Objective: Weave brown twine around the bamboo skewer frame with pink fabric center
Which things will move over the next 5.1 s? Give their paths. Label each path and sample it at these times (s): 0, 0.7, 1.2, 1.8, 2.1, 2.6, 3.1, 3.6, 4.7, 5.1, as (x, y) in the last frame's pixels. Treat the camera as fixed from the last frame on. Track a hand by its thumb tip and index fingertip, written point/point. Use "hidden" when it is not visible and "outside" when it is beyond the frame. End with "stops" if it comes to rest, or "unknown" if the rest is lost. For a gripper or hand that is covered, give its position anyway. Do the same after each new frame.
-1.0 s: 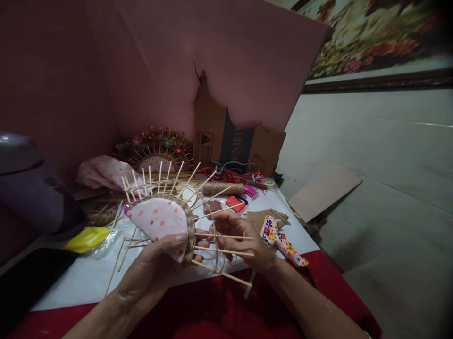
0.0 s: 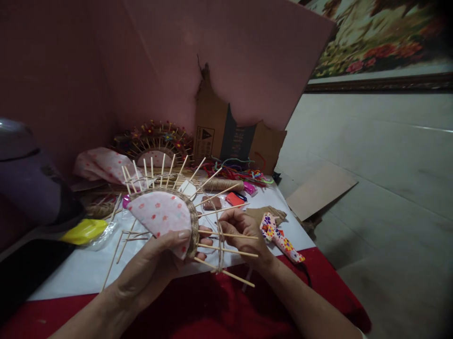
bamboo skewer frame with pink fabric center: (168, 212) (167, 211) (165, 212) (164, 212) (164, 210) (163, 209) (165, 212) (171, 214) (183, 218) (180, 216)
brown twine strand: (219, 226) (218, 224) (222, 224) (219, 225) (219, 224) (217, 220) (230, 215) (236, 217) (231, 220) (226, 217)
left hand: (191, 235)/(201, 231) (193, 232)/(203, 226) (194, 235)/(209, 236) (199, 235)/(201, 240) (195, 231)/(208, 230) (190, 231)/(202, 230) (189, 239)/(207, 243) (195, 242)/(213, 253) (195, 248)/(215, 267) (195, 243)/(211, 260)
right hand: (219, 222)/(222, 225) (219, 220)/(223, 223) (219, 222)/(221, 225) (214, 227)/(217, 230) (212, 227)/(215, 230) (220, 218)/(222, 221) (238, 203)/(240, 206) (247, 203)/(248, 207) (226, 216)/(229, 217) (224, 213)/(226, 218)

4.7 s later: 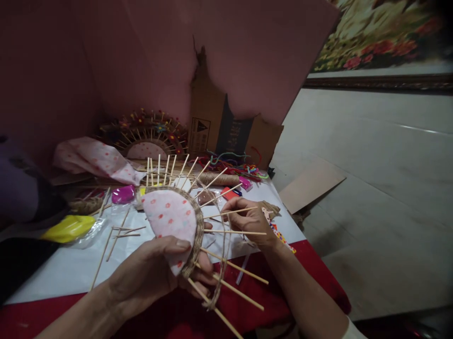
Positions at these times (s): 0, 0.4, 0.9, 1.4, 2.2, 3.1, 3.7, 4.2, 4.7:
bamboo skewer frame with pink fabric center: (177, 216) (174, 214) (175, 216) (184, 221) (189, 226) (191, 232) (189, 236) (182, 252) (182, 256)
brown twine strand: (226, 217) (222, 213) (227, 211) (236, 213) (237, 215) (243, 212) (228, 216) (221, 220) (220, 227)
left hand: (189, 246)/(211, 266) (189, 241)/(207, 259) (190, 243)/(208, 270) (192, 253)/(205, 291) (193, 262)/(216, 253) (181, 281)/(188, 287) (190, 282)/(201, 290) (178, 250)/(196, 240) (172, 241)/(178, 234)
right hand: (222, 213)/(224, 214) (220, 210)/(222, 215) (231, 202)/(232, 207) (239, 196)/(240, 200) (251, 200)/(248, 198) (250, 199)/(254, 198) (225, 208)/(227, 210) (218, 215)/(220, 216) (210, 224)/(214, 226)

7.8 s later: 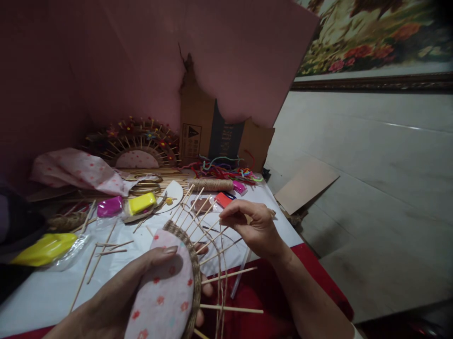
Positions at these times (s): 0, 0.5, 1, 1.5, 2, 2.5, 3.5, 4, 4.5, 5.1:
bamboo skewer frame with pink fabric center: hidden hidden (168, 285) (166, 287) (158, 293) (159, 297) hidden hidden (150, 307) (151, 310)
brown twine strand: (221, 232) (228, 229) (215, 237) (207, 240) (207, 222) (220, 223) (216, 218) (204, 226) (204, 227) (202, 239)
right hand: (224, 221)/(223, 220) (229, 214)/(229, 213) (204, 234)/(206, 232) (193, 238)/(193, 235) (208, 218)/(205, 215) (224, 216)/(223, 213) (216, 202)/(217, 200) (200, 218)/(200, 217) (200, 220)/(201, 221) (177, 241)/(185, 251)

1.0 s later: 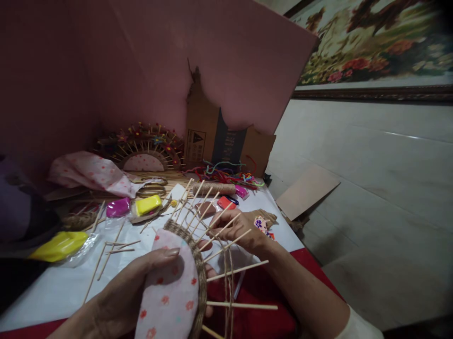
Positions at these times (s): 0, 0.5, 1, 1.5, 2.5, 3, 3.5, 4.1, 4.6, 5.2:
bamboo skewer frame with pink fabric center: (177, 281) (175, 282) (168, 288) (169, 292) hidden hidden (163, 298) (164, 301) (167, 308) (172, 302)
brown twine strand: (219, 237) (212, 240) (213, 223) (225, 224) (221, 219) (210, 226) (210, 228) (207, 240) (202, 236) (210, 217)
left hand: (175, 270)/(191, 284) (173, 249)/(179, 257) (173, 245)/(191, 257) (179, 246)/(200, 243) unknown
right hand: (209, 235)/(211, 233) (200, 237)/(199, 235) (214, 219)/(210, 216) (229, 218)/(227, 214) (222, 204)/(222, 203) (206, 219)/(206, 218) (206, 221)/(206, 222) (184, 240)/(191, 250) (194, 239)/(195, 243) (219, 196)/(217, 202)

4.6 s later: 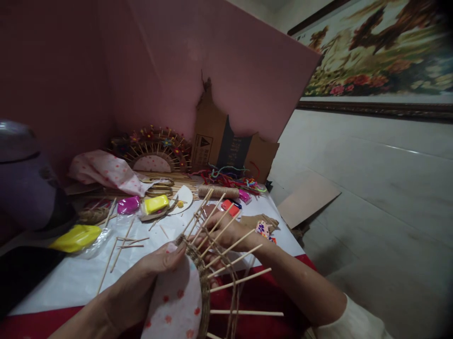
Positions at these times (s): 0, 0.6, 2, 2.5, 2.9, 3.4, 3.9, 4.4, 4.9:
bamboo skewer frame with pink fabric center: (183, 296) (183, 293) hidden (185, 293) (185, 292) (185, 290) (185, 289) (188, 295) (191, 284)
brown twine strand: (210, 235) (219, 217) (218, 216) (209, 229) (210, 218) (214, 213) (209, 230) (207, 222) (215, 220)
left hand: (187, 254)/(190, 263) (188, 249)/(185, 256) unknown
right hand: (201, 237)/(202, 242) (229, 197)/(226, 204) (213, 202)/(215, 204) (205, 226)/(204, 222) (208, 202)/(211, 202) (220, 193)/(222, 194) (209, 223)/(206, 225) (195, 207)/(196, 206) (209, 202)/(210, 202)

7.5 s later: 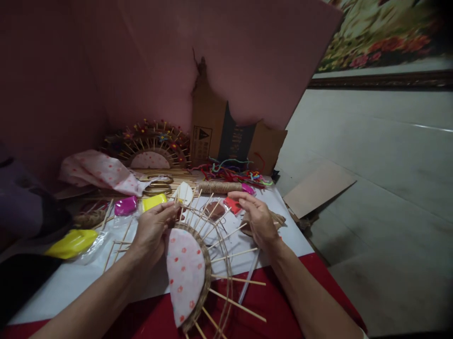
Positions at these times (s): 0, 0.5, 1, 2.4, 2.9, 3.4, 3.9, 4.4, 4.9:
bamboo skewer frame with pink fabric center: (191, 266) (190, 259) (190, 254) (188, 245) (188, 245) (188, 245) (190, 245) (191, 250) (192, 252)
brown twine strand: (209, 219) (212, 219) (208, 211) (220, 231) (224, 238) (226, 239) (226, 238) (223, 230) (217, 216)
left hand: (183, 206)/(179, 204) (175, 200)/(170, 199) (168, 197)/(164, 195) (162, 197)/(157, 194) (164, 197)/(158, 193) (164, 197)/(159, 193) (166, 197)/(160, 194) (168, 199)/(162, 195) (169, 199)/(163, 196)
right hand: (239, 200)/(230, 198) (225, 220)/(222, 219) (214, 217)/(216, 220) (231, 240)/(229, 238) (240, 250)/(230, 249) (237, 248)/(234, 251) (234, 243)/(231, 247) (232, 234)/(229, 239) (227, 218)/(223, 217)

